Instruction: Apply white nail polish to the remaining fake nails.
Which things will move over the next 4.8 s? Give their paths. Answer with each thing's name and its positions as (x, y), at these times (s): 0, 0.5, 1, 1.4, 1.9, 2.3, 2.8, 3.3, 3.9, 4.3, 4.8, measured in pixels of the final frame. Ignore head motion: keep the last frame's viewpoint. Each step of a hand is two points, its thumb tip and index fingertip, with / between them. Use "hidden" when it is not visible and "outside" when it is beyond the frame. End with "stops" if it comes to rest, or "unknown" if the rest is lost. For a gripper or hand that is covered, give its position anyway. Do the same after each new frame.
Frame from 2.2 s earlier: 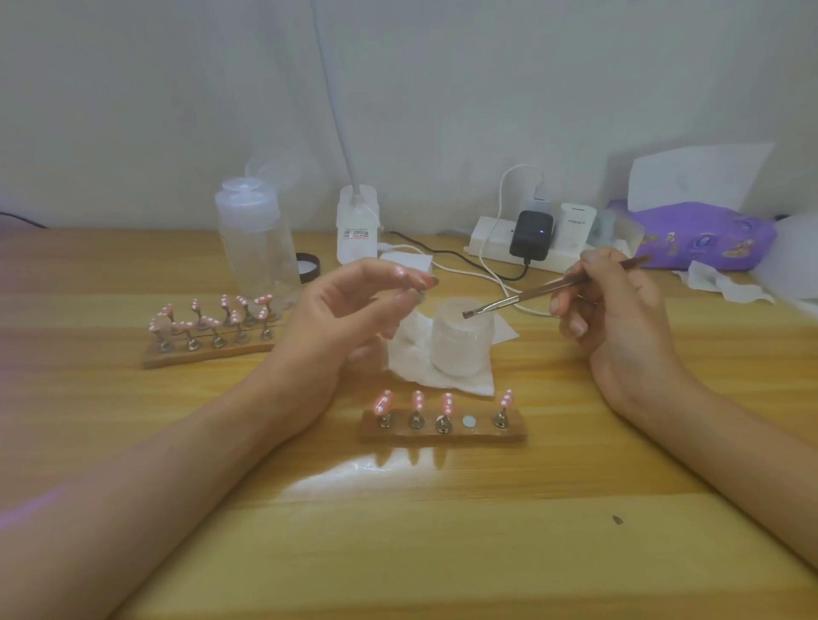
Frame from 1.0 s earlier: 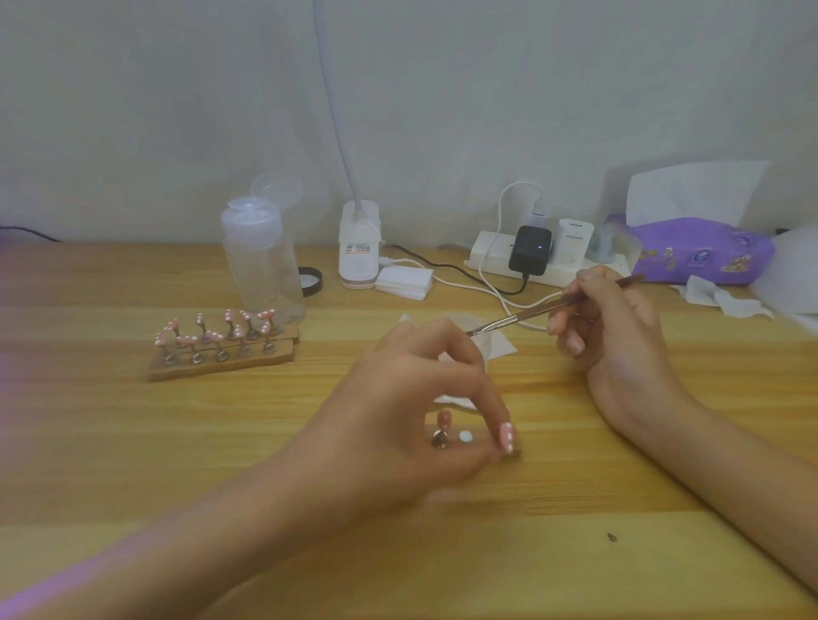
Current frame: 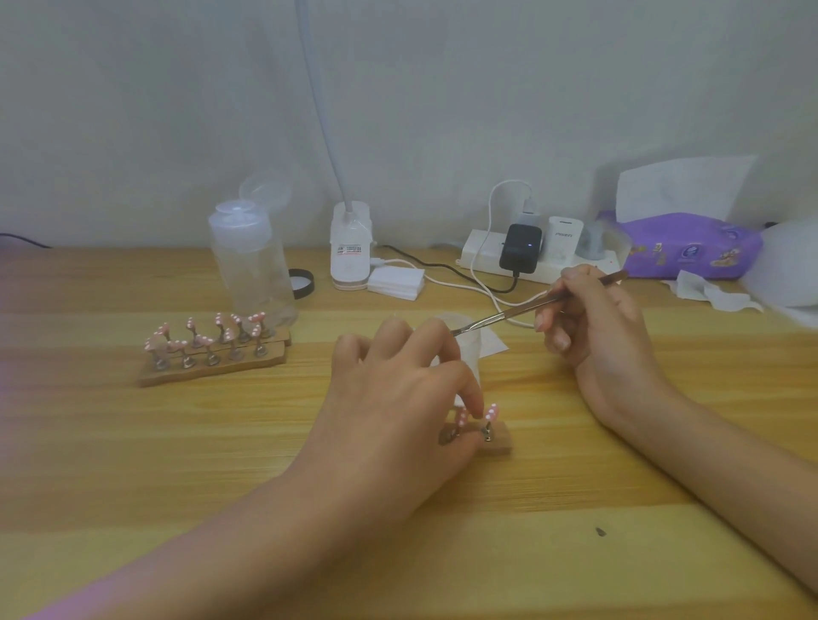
brown-handled nail brush: (539, 302) (544, 300) (545, 292) (502, 287) (536, 300) (531, 296) stops
pink dotted fake nail on metal peg: (489, 422) (493, 420) (423, 279) (391, 302) (410, 321) (423, 330) stops
left hand: (488, 434)/(480, 418) (499, 439)/(488, 431) (444, 283)/(443, 282) (408, 307)/(406, 309) (414, 330)/(406, 322) (420, 333)/(415, 337) stops
right hand: (562, 266)/(558, 291) (562, 263)/(560, 289) (568, 254)/(560, 285) (498, 252)/(499, 287) (562, 265)/(556, 289) (559, 261)/(550, 285) (551, 263)/(546, 288) stops

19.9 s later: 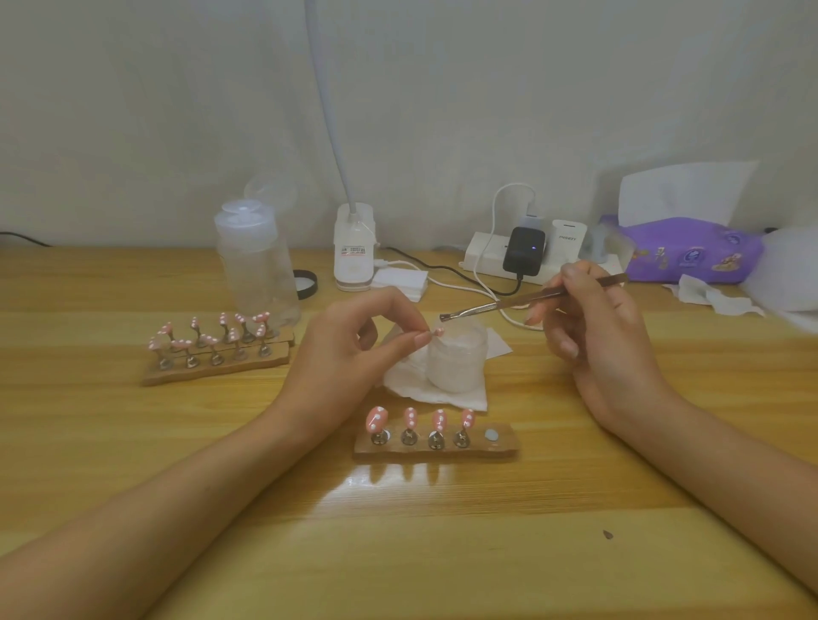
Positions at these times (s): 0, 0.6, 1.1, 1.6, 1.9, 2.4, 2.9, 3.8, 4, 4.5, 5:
brown-handled nail brush: (533, 297) (529, 302) (533, 300) (534, 305) (533, 303) (533, 302) (534, 305) (585, 298) (597, 300) (528, 302) (524, 304)
right hand: (561, 265)/(554, 291) (556, 268)/(551, 293) (558, 268)/(551, 293) (555, 274)/(547, 297) (557, 271)/(551, 294) (562, 266)/(555, 291) (559, 271)/(551, 294) (605, 277)/(599, 275) (619, 275)/(615, 270) (560, 266)/(549, 291) (555, 265)/(547, 294)

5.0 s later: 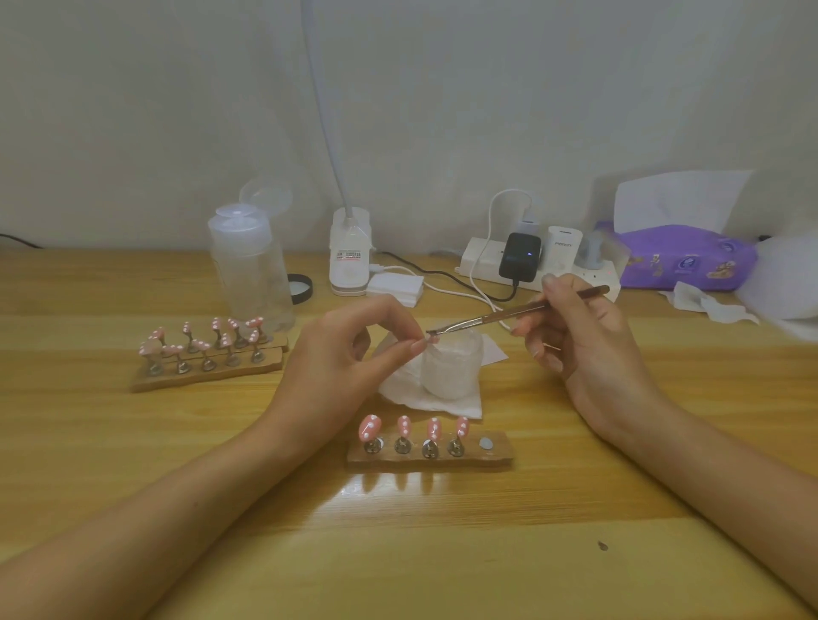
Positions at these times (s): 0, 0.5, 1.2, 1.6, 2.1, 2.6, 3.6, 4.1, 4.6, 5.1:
brown-handled nail brush: (519, 311) (526, 307) (530, 313) (535, 306) (506, 265) (471, 289) (517, 376) (576, 301) (340, 274) (332, 303)
pink dotted fake nail on metal peg: (459, 436) (459, 436) (459, 436) (459, 436) (459, 436) (459, 436) (459, 436) (459, 436) (477, 443) (495, 449)
pink dotted fake nail on metal peg: (431, 340) (427, 341) (427, 341) (428, 341) (404, 319) (378, 300) (490, 437) (483, 436) (507, 442) (527, 447)
wooden five-slot nail holder: (431, 451) (431, 451) (431, 451) (431, 451) (431, 451) (431, 451) (431, 451) (431, 451) (431, 451) (462, 465)
left hand: (427, 341)/(418, 350) (429, 340)/(416, 353) (426, 341)/(412, 353) (430, 340)/(417, 352) (407, 324)/(402, 317) (385, 306)/(372, 297) (316, 260)/(358, 322) (347, 261)/(376, 310) (349, 251)/(361, 282) (357, 276)/(348, 314)
right hand: (550, 272)/(542, 301) (561, 265)/(554, 297) (556, 275)/(556, 305) (566, 269)/(560, 298) (494, 287)/(472, 289) (389, 314)/(387, 305) (490, 442)/(498, 438) (549, 344)/(544, 358) (414, 443)/(392, 275) (517, 483)/(530, 452)

